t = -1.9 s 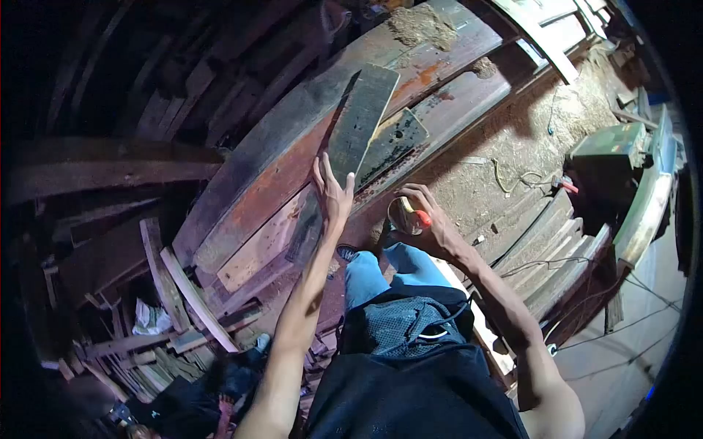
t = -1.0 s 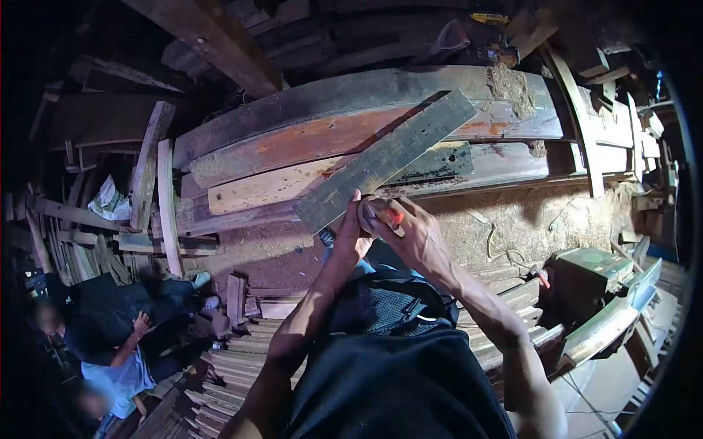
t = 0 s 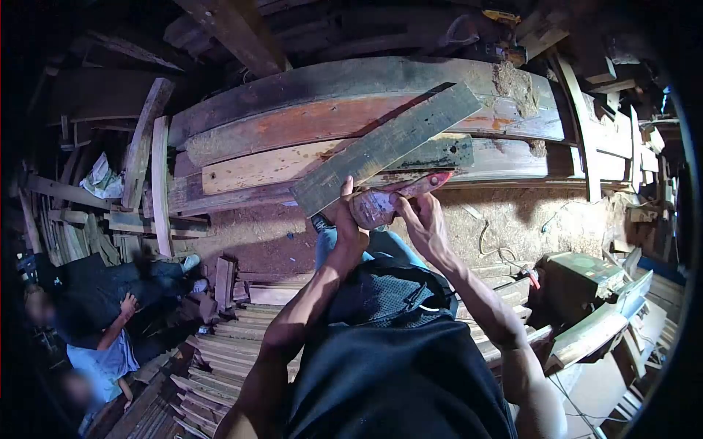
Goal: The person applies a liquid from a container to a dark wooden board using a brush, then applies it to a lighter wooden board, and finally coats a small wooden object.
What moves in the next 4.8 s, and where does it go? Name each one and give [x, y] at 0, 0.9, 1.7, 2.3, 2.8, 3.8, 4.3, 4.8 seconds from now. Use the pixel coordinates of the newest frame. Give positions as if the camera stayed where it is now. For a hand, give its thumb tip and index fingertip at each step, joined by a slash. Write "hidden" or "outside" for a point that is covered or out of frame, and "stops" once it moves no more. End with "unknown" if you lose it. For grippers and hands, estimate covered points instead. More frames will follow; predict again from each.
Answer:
small clear plastic cup: [368, 210] [352, 210] [308, 228] [304, 234] [308, 228] [313, 213] [329, 196] [363, 181]
paintbrush with red-tipped handle: [409, 190] [397, 207] [438, 125] [372, 140] [352, 150] [420, 130] [389, 150] [480, 93]
left hand: [346, 181]/[364, 187] [335, 182]/[357, 188] [292, 210]/[308, 210] [289, 219]/[303, 217] [293, 215]/[307, 212] [301, 195]/[315, 191] [321, 176]/[334, 174] [354, 162]/[368, 162]
right hand: [397, 198]/[395, 195] [389, 214]/[386, 201] [448, 125]/[447, 125] [378, 142]/[379, 141] [358, 156]/[355, 146] [426, 129]/[423, 129] [393, 157]/[392, 151] [478, 94]/[480, 91]

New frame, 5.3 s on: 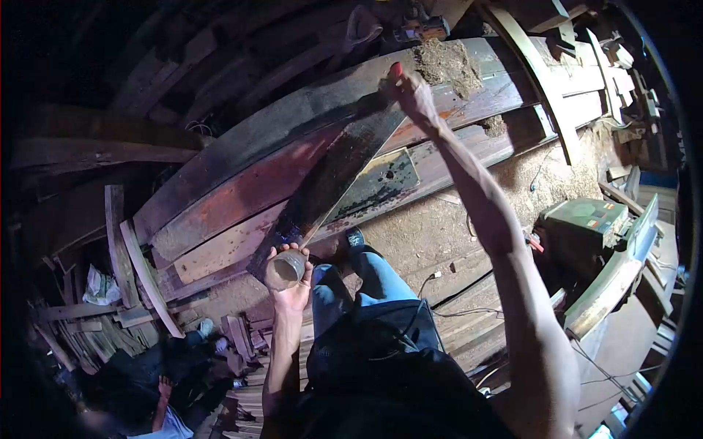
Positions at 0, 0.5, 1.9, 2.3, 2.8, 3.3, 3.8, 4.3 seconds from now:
small clear plastic cup: [286, 269] [285, 270] [277, 290] [276, 298] [273, 304] [262, 313] [261, 333] [238, 358]
paintbrush with red-tipped handle: [392, 83] [335, 139] [389, 123] [341, 141] [378, 90] [296, 221] [335, 192] [286, 242]
left hand: [271, 252]/[284, 248] [271, 253]/[284, 249] [262, 275]/[273, 270] [262, 283]/[272, 278] [259, 291]/[267, 286] [249, 301]/[256, 296] [247, 325]/[253, 318] [225, 350]/[230, 346]
right hand: [389, 82]/[393, 82] [335, 141]/[335, 138] [396, 121]/[394, 121] [349, 147]/[345, 136] [378, 93]/[376, 85] [304, 224]/[303, 217] [337, 203]/[333, 189] [292, 241]/[291, 238]

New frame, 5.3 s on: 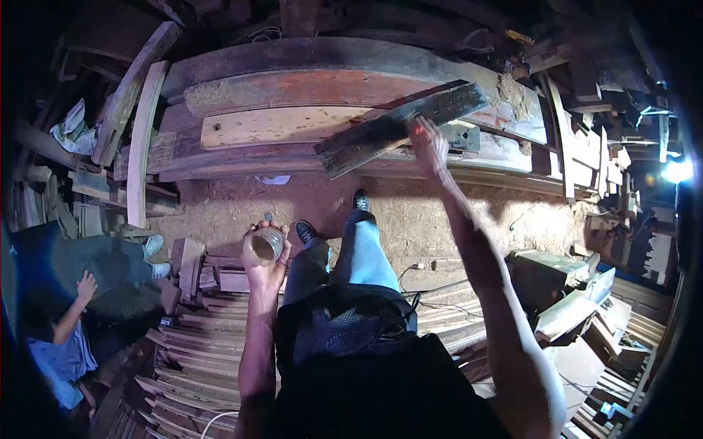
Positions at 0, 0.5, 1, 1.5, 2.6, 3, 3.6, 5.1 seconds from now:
small clear plastic cup: [265, 245] [267, 238] [265, 239] [254, 249] [261, 244] [261, 251] [262, 247] [319, 204]
paintbrush with red-tipped handle: [415, 125] [380, 152] [325, 170] [416, 103] [325, 134] [379, 109] [424, 99] [452, 93]
left hand: [250, 229]/[263, 225] [253, 222]/[265, 218] [251, 223]/[263, 220] [240, 234]/[250, 228] [245, 228]/[257, 224] [246, 234]/[256, 232] [245, 237]/[255, 232] [301, 192]/[313, 184]
right hand: [411, 133]/[411, 122] [383, 146]/[379, 143] [331, 174]/[328, 163] [405, 105]/[410, 101] [326, 134]/[329, 131] [374, 110]/[374, 105] [419, 93]/[420, 90] [452, 93]/[450, 89]

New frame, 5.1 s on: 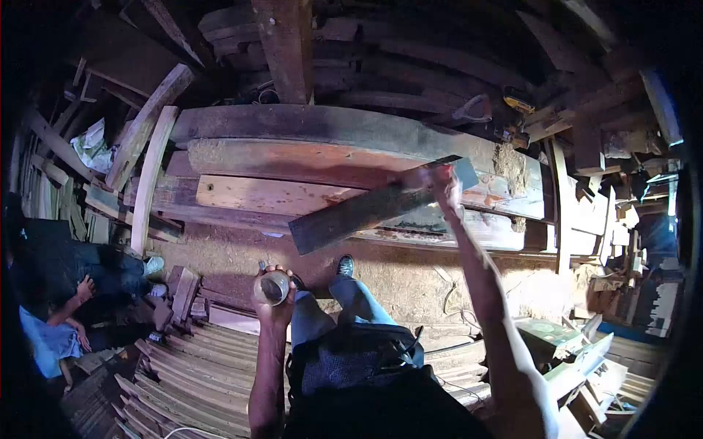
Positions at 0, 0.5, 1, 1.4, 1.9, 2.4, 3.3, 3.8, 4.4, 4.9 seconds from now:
dark wooden board with pale edge: [382, 202] [382, 202] [382, 202] [382, 202] [382, 202] [381, 206] [379, 194] [390, 191] stops
small clear plastic cup: [272, 288] [273, 287] [266, 287] [253, 290] [238, 295] [246, 299] [261, 291] stops
paintbrush with red-tipped handle: [433, 176] [333, 225] [453, 187] [297, 264] [436, 174] [366, 197] [414, 184] [421, 188] [420, 187] [403, 177]
left hand: [258, 274]/[269, 270] [259, 276]/[269, 268] [253, 276]/[263, 271] [241, 276]/[251, 273] [227, 280]/[237, 278] [233, 288]/[241, 283] [245, 281]/[254, 274] [245, 277]/[255, 272] [246, 278]/[254, 274] [251, 275]/[260, 268]
right hand: [432, 175]/[432, 171] [344, 232]/[342, 222] [453, 194]/[455, 193] [303, 270]/[303, 262] [430, 178]/[430, 169] [383, 222]/[365, 187] [389, 214]/[378, 175] [389, 196]/[389, 182] [388, 196]/[389, 178] [399, 182]/[397, 170]

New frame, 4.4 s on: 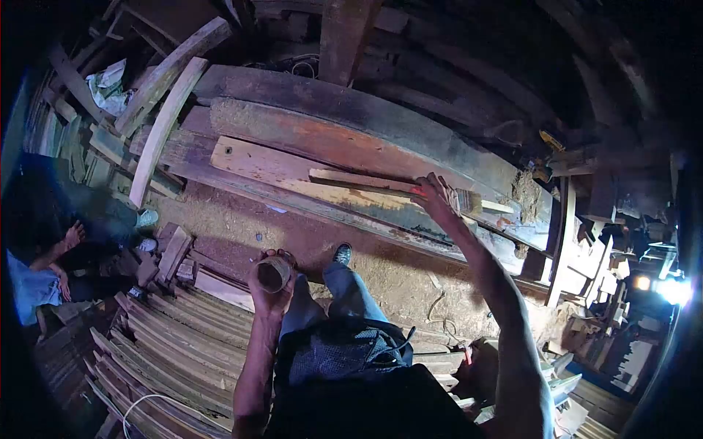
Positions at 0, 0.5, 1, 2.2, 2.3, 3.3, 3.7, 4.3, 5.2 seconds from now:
small clear plastic cup: [272, 274] [277, 271] [290, 248] [289, 248] [288, 248] [282, 263] [279, 258] [279, 258] [289, 255]
paintbrush with red-tipped handle: [448, 198] [441, 186] [396, 243] [284, 268] [282, 269] [306, 272] [303, 282] [272, 283] [280, 277]
left hand: [260, 258]/[270, 254] [266, 255]/[278, 249] [277, 230]/[293, 229] [268, 228]/[291, 228] [268, 229]/[291, 229] [258, 242]/[279, 240] [255, 240]/[275, 237] [254, 239]/[281, 239] [267, 234]/[285, 234]
right hand: [415, 199]/[420, 182] [436, 190]/[436, 178] [412, 257]/[414, 237] [283, 274]/[290, 258] [280, 276]/[288, 259] [307, 270]/[305, 267] [299, 286]/[305, 276] [269, 289]/[277, 280] [274, 288]/[284, 277]

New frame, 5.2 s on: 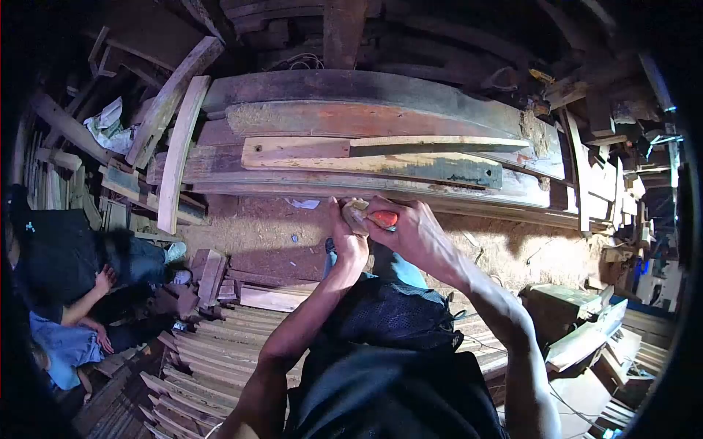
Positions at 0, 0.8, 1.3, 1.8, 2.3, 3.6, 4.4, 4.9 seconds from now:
small clear plastic cup: [356, 216] [364, 219] [355, 215] [340, 208] [331, 196] [389, 183] [408, 180] [407, 184]
paintbrush with red-tipped handle: [372, 216] [402, 212] [429, 182] [381, 131] [469, 134] [481, 128] [493, 131] [547, 143]
left hand: [330, 202]/[348, 197] [339, 202]/[354, 201] [333, 197]/[346, 198] [320, 194]/[332, 192] [314, 184]/[326, 180] [378, 172]/[386, 166] [401, 169]/[406, 163] [399, 174]/[405, 168]
right hand: [370, 227]/[375, 216] [400, 217]/[402, 208] [442, 176]/[438, 172] [392, 127]/[392, 125] [462, 132]/[465, 132] [485, 129]/[485, 128] [498, 132]/[499, 130] [547, 144]/[545, 142]

